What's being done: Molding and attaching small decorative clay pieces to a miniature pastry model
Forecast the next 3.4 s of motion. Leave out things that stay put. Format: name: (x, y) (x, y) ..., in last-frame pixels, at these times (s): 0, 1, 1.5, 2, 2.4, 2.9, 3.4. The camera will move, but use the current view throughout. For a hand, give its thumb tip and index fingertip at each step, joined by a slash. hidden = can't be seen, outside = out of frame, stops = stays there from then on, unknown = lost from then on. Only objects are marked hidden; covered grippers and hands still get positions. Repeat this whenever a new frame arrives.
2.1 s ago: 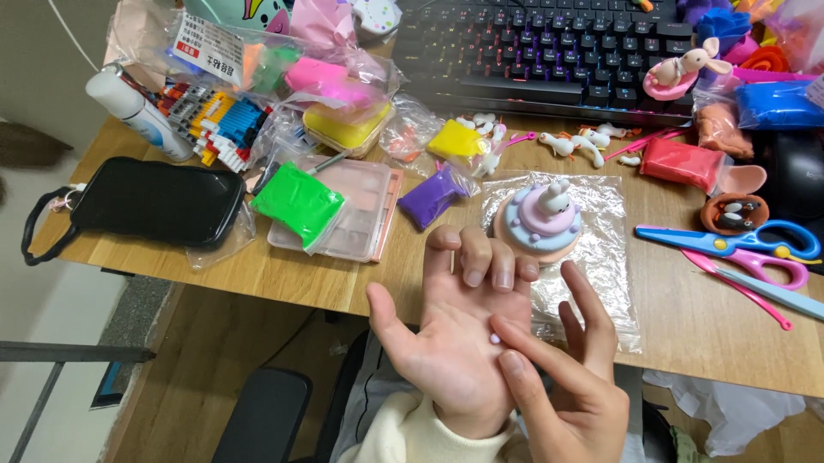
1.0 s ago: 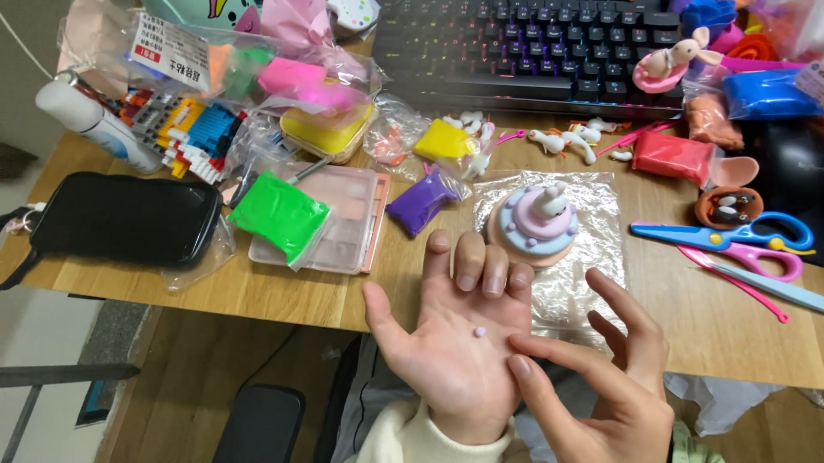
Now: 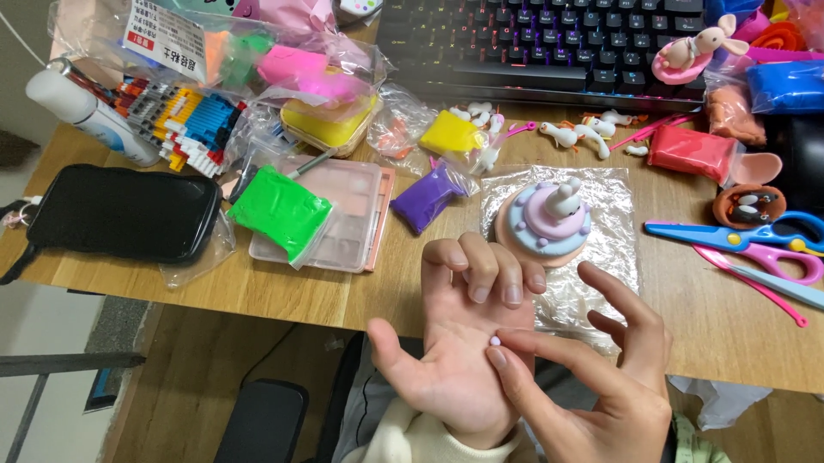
tiny lavender clay ball: (494, 341) (492, 336) (591, 261) (569, 254) (563, 254) stops
left hand: (373, 327)/(467, 286) (375, 302)/(465, 266) (364, 266)/(431, 244) (371, 251)/(429, 238) (363, 252)/(421, 241) (367, 255)/(424, 244) (372, 250)/(427, 237)
right hand: (497, 348)/(513, 335) (501, 345)/(507, 331) (596, 263)/(617, 253) (574, 257)/(602, 239) (570, 258)/(597, 242) (572, 260)/(600, 242) (571, 265)/(600, 249)

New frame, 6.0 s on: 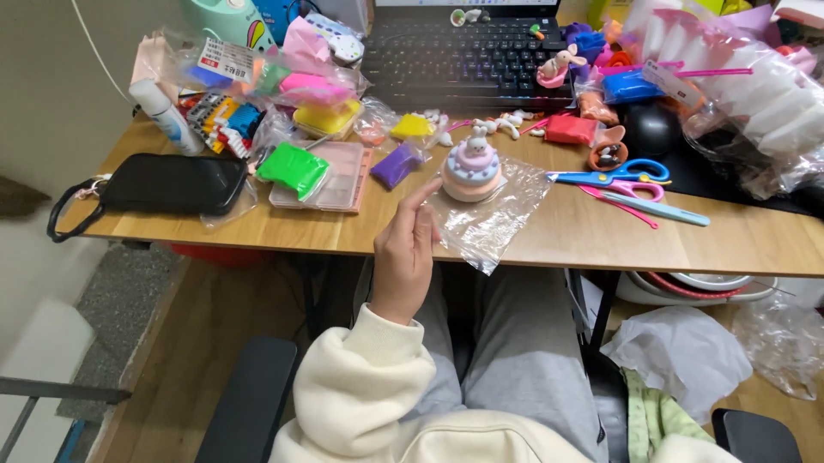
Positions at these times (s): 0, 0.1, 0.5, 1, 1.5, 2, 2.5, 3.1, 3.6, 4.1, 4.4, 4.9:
small lump of lavender clay: hidden hidden hidden hidden (484, 234) (475, 234) (476, 232) (476, 226) (477, 221) (504, 219) (485, 214) (447, 206)
left hand: (426, 210)/(438, 184) (425, 213)/(436, 189) (454, 212)/(450, 154) (452, 201)/(440, 158) (495, 239)/(492, 216) (465, 226)/(470, 223) (464, 231)/(478, 208) (471, 246)/(475, 221) (468, 216)/(471, 206) (479, 222)/(477, 178) (485, 218)/(492, 200) (436, 189)/(445, 217)

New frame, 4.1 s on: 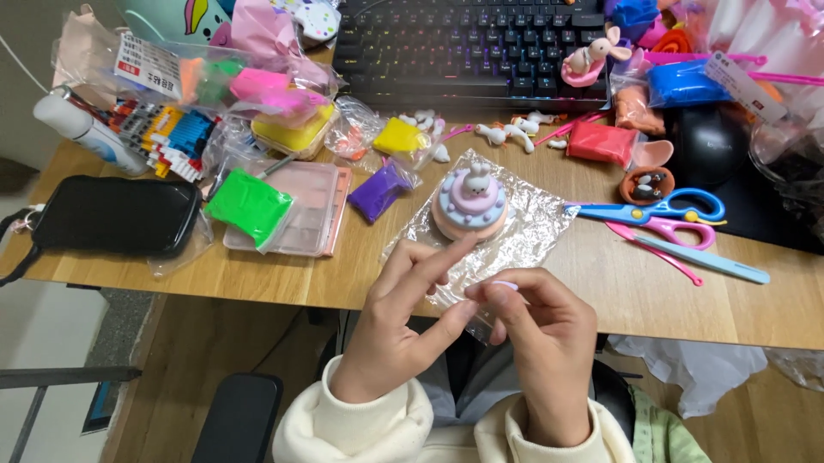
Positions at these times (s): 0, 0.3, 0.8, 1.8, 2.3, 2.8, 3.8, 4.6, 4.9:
small lump of lavender clay: (505, 286) (478, 287) (427, 290) (442, 274) (440, 282) (437, 279) (453, 309) (495, 313) (491, 318)
left hand: (470, 301)/(469, 244) (478, 304)/(488, 278) (410, 277)/(426, 294) (439, 286)/(423, 284) (449, 290)/(430, 272) (446, 285)/(432, 267) (461, 319)/(443, 299) (464, 330)/(474, 279) (477, 342)/(489, 300)
right hand: (494, 285)/(485, 291) (491, 289)/(474, 307) (685, 187)/(741, 142) (678, 187)/(735, 147) (685, 154)/(703, 110) (693, 149)/(698, 109) (487, 326)/(463, 317) (498, 313)/(480, 321) (500, 315)/(487, 342)

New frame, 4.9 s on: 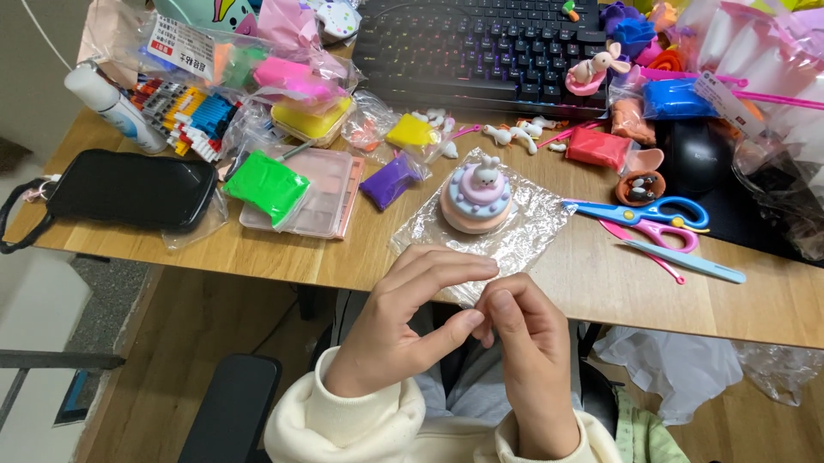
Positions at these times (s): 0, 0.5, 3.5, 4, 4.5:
small lump of lavender clay: (491, 297) (485, 305) (429, 254) (408, 246) (451, 283)
left hand: (480, 312)/(491, 275) (485, 310)/(495, 290) (431, 260)/(444, 262) (407, 245)/(425, 263) (444, 269)/(440, 310)
right hand: (500, 293)/(485, 319) (513, 290)/(485, 338) unknown

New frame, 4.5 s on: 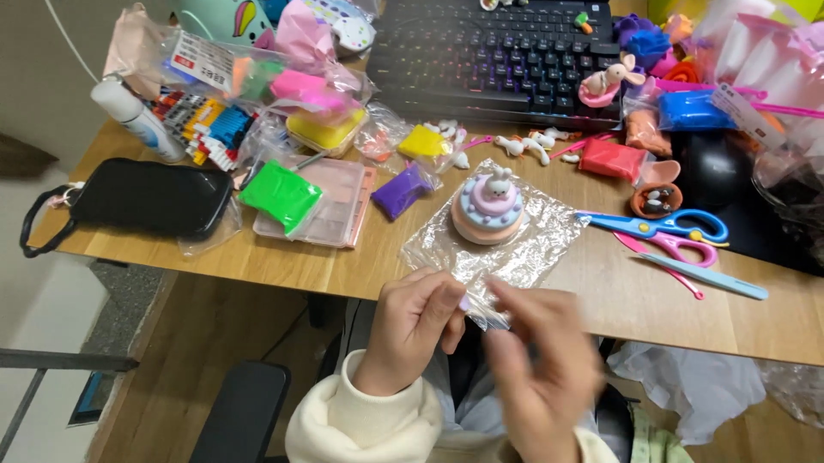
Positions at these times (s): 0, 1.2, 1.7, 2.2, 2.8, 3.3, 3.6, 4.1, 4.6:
small lump of lavender clay: (463, 302) (477, 298) (450, 274) (475, 278) (519, 298) (510, 309) (485, 289) (483, 275) (474, 279)
left hand: (457, 288)/(452, 329) (477, 303)/(484, 289) (451, 279)/(457, 295) (472, 260)/(462, 297) (490, 278)/(481, 289) (513, 324)/(518, 283) (490, 296)/(487, 284) (478, 288)/(474, 262) (467, 280)/(474, 267)
right hand: (504, 331)/(503, 294) (516, 295)/(541, 265) (537, 295)/(513, 346) (475, 292)/(473, 247) (525, 295)/(507, 309) (534, 289)/(514, 334) (507, 298)/(486, 302) (487, 282)/(478, 273) (493, 284)/(464, 267)

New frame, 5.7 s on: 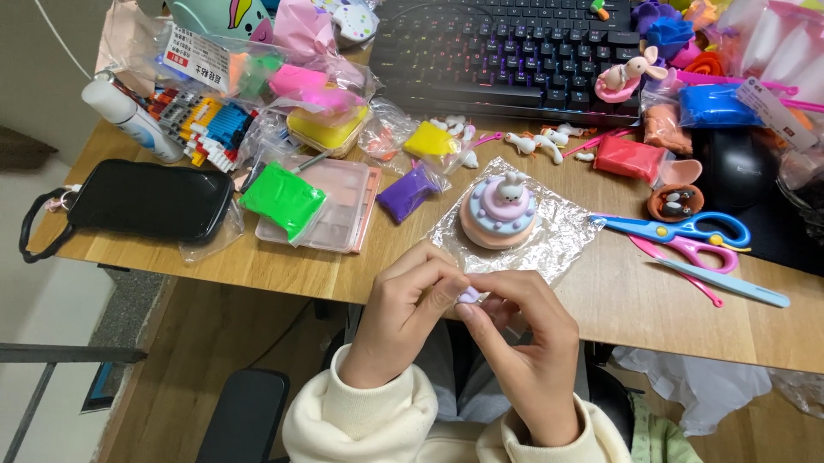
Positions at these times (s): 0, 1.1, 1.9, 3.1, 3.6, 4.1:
small lump of lavender clay: (469, 296) (481, 293) (494, 287) (419, 316) hidden hidden
left hand: (461, 280)/(464, 293) (472, 288)/(476, 292) (487, 295)/(497, 277) (391, 247)/(410, 251) (446, 287)/(455, 233) (381, 402)/(443, 233)
right hand: (463, 306)/(469, 283) (485, 302)/(493, 296) (509, 294)/(500, 294) (435, 334)/(421, 293) (438, 405)/(432, 262) (439, 395)/(437, 261)

